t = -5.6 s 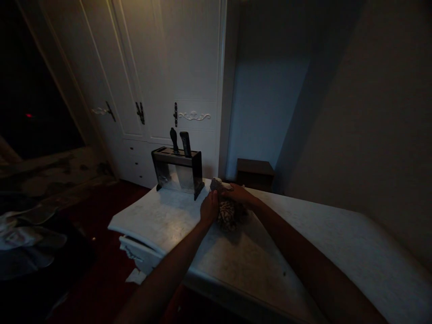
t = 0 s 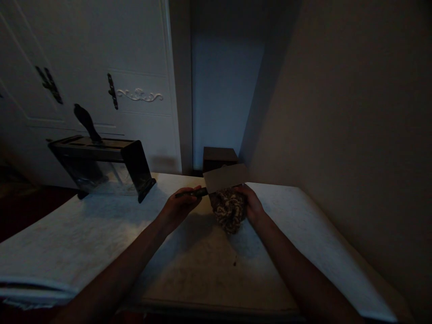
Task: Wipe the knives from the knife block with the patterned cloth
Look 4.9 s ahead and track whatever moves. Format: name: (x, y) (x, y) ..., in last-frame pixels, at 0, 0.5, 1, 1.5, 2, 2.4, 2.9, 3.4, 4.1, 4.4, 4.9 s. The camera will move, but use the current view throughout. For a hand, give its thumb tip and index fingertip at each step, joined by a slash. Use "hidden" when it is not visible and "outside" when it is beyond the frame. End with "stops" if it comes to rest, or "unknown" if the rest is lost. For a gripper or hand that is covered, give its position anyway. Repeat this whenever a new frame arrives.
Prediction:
steel cleaver with black handle: (217, 181) (218, 186) (215, 180) (209, 180) (212, 178) (213, 177) (209, 188) (207, 186) (197, 204) (198, 204) (208, 192)
brown and white patterned cloth: (229, 210) (229, 214) (232, 215) (239, 197) (214, 217) (217, 215) (235, 205) (249, 206) (222, 227) (224, 228) (235, 211)
left hand: (195, 199)/(191, 191) (199, 212)/(196, 212) (190, 204)/(188, 205) (188, 201)/(184, 203) (191, 202)/(187, 203) (192, 202)/(188, 203) (189, 203)/(185, 202) (187, 202)/(184, 202) (191, 206)/(187, 206) stops
right hand: (234, 189)/(234, 185) (232, 192)/(233, 184) (237, 190)/(238, 187) (252, 185)/(257, 180) (214, 209)/(209, 189) (214, 201)/(214, 184) (239, 187)/(241, 183) (254, 184)/(254, 175) (214, 206)/(203, 190) (213, 204)/(204, 188) (233, 191)/(229, 178)

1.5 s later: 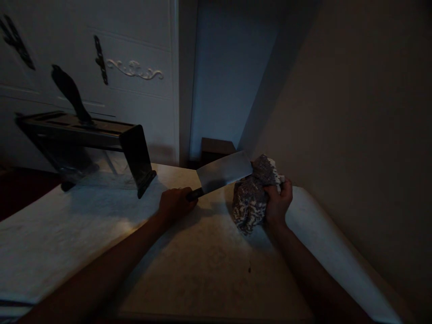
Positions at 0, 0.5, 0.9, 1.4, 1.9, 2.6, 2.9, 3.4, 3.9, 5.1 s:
steel cleaver with black handle: (217, 176) (220, 174) (221, 173) (216, 185) (214, 182) (203, 201) (204, 201) (215, 189) (215, 185) (211, 174)
brown and white patterned cloth: (252, 197) (226, 218) (227, 215) (243, 203) (259, 205) (234, 228) (234, 230) (244, 210) (252, 208) (253, 214)
right hand: (269, 186)/(274, 180) (226, 209)/(221, 187) (224, 199)/(225, 181) (249, 185)/(250, 181) (267, 183)/(265, 174) (224, 205)/(213, 187) (222, 203)/(213, 185) (243, 190)/(238, 175) (252, 187)/(248, 177) (254, 191)/(247, 185)

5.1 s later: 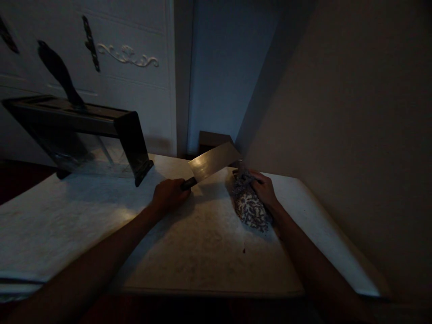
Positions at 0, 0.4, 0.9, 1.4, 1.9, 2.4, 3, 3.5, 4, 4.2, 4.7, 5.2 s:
steel cleaver with black handle: (208, 164) (192, 144) (207, 164) (221, 167) (214, 180) (218, 181) (218, 185) (216, 178) (215, 171) (215, 165) (201, 156) (207, 158)
brown and white patterned cloth: (248, 202) (244, 203) (242, 202) (230, 217) (235, 201) (245, 194) (244, 199) (242, 203) (238, 215) (236, 221) (236, 227) (223, 228)
left hand: (188, 188)/(183, 192) (197, 177)/(189, 185) (201, 184)/(187, 194) (209, 201)/(195, 203) (209, 198)/(194, 202) (208, 196)/(193, 204) (207, 205)/(195, 206) (206, 198)/(193, 205) (205, 198)/(191, 203) (205, 195)/(191, 202) (194, 177)/(189, 193) (190, 172)/(191, 201)
right hand: (250, 180)/(243, 174) (246, 182)/(238, 172) (246, 180)/(240, 167) (214, 192)/(207, 184) (239, 180)/(234, 166) (258, 176)/(254, 162) (253, 177)/(246, 167) (247, 174)/(242, 170) unknown

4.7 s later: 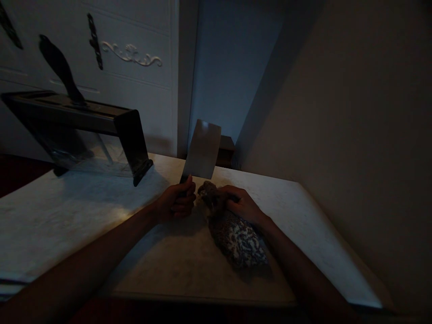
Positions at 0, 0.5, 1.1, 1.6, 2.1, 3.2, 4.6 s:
steel cleaver with black handle: (201, 157) (207, 159) (216, 163) (214, 160) (186, 153) (217, 158) (230, 159)
brown and white patterned cloth: (234, 231) (222, 232) (222, 231) (222, 227) (224, 219) (224, 228) (222, 230)
left hand: (194, 178)/(188, 195) (190, 173)/(189, 203) (200, 177)/(196, 206) (200, 173)/(199, 200) (173, 161)/(183, 186) (206, 188)/(199, 194) (216, 203)/(216, 192)
right hand: (223, 202)/(213, 194) (207, 196)/(210, 189) (212, 190)/(213, 190) (222, 184)/(220, 182) (230, 179)/(228, 178) (219, 194)/(221, 186) (206, 199)/(211, 191)

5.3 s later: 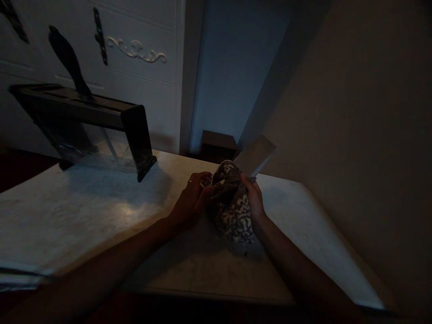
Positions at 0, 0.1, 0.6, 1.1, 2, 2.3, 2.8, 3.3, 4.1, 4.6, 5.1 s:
steel cleaver with black handle: (248, 163) (247, 162) (236, 158) (238, 160) (242, 163) (240, 163) (236, 156) (245, 164) (238, 168) (236, 171) (231, 173)
brown and white patterned cloth: (232, 203) (234, 205) (231, 212) (232, 213) (233, 211) (231, 210) (230, 215) (227, 216) (225, 214) (224, 212) (229, 211)
left hand: (211, 187)/(211, 176) (209, 185)/(210, 177) (217, 193)/(211, 171) (221, 203)/(212, 209) (222, 213)/(238, 200) (218, 204)/(228, 193) (222, 214)/(222, 196) unknown
right hand: (242, 174)/(241, 171) (242, 174)/(241, 174) (234, 177)/(233, 175) (237, 176)/(234, 175) (240, 174)/(235, 173) (238, 176)/(232, 173) (234, 181)/(229, 175) (232, 181)/(225, 179) (220, 183)/(223, 196) (226, 180)/(226, 194) (237, 177)/(230, 186)

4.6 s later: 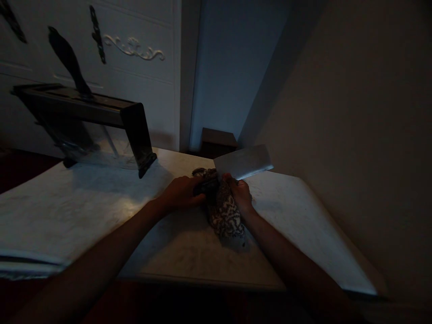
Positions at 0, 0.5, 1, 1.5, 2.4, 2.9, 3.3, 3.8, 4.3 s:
steel cleaver with black handle: (234, 166) (229, 168) (226, 167) (225, 167) (218, 166) (219, 171) (220, 170) (222, 169) (217, 170)
brown and white patterned cloth: (222, 205) (228, 205) (240, 196) (244, 191) (249, 189) (243, 192) (242, 192) (238, 195) (237, 198)
left hand: (204, 195)/(203, 187) (199, 188)/(193, 183) (198, 186)/(193, 184) (198, 187)/(192, 183) (194, 185)/(188, 185) (195, 189)/(191, 187) (199, 187)/(194, 180) (200, 185)/(197, 179) (197, 186)/(192, 174)
right hand: (224, 174)/(225, 188) (234, 171)/(228, 181) (253, 162)/(246, 172) (260, 160)/(254, 171) (266, 165)/(259, 172) (254, 167)/(251, 166) (252, 170)/(249, 170) (249, 168)/(242, 170) (247, 171)/(244, 171)

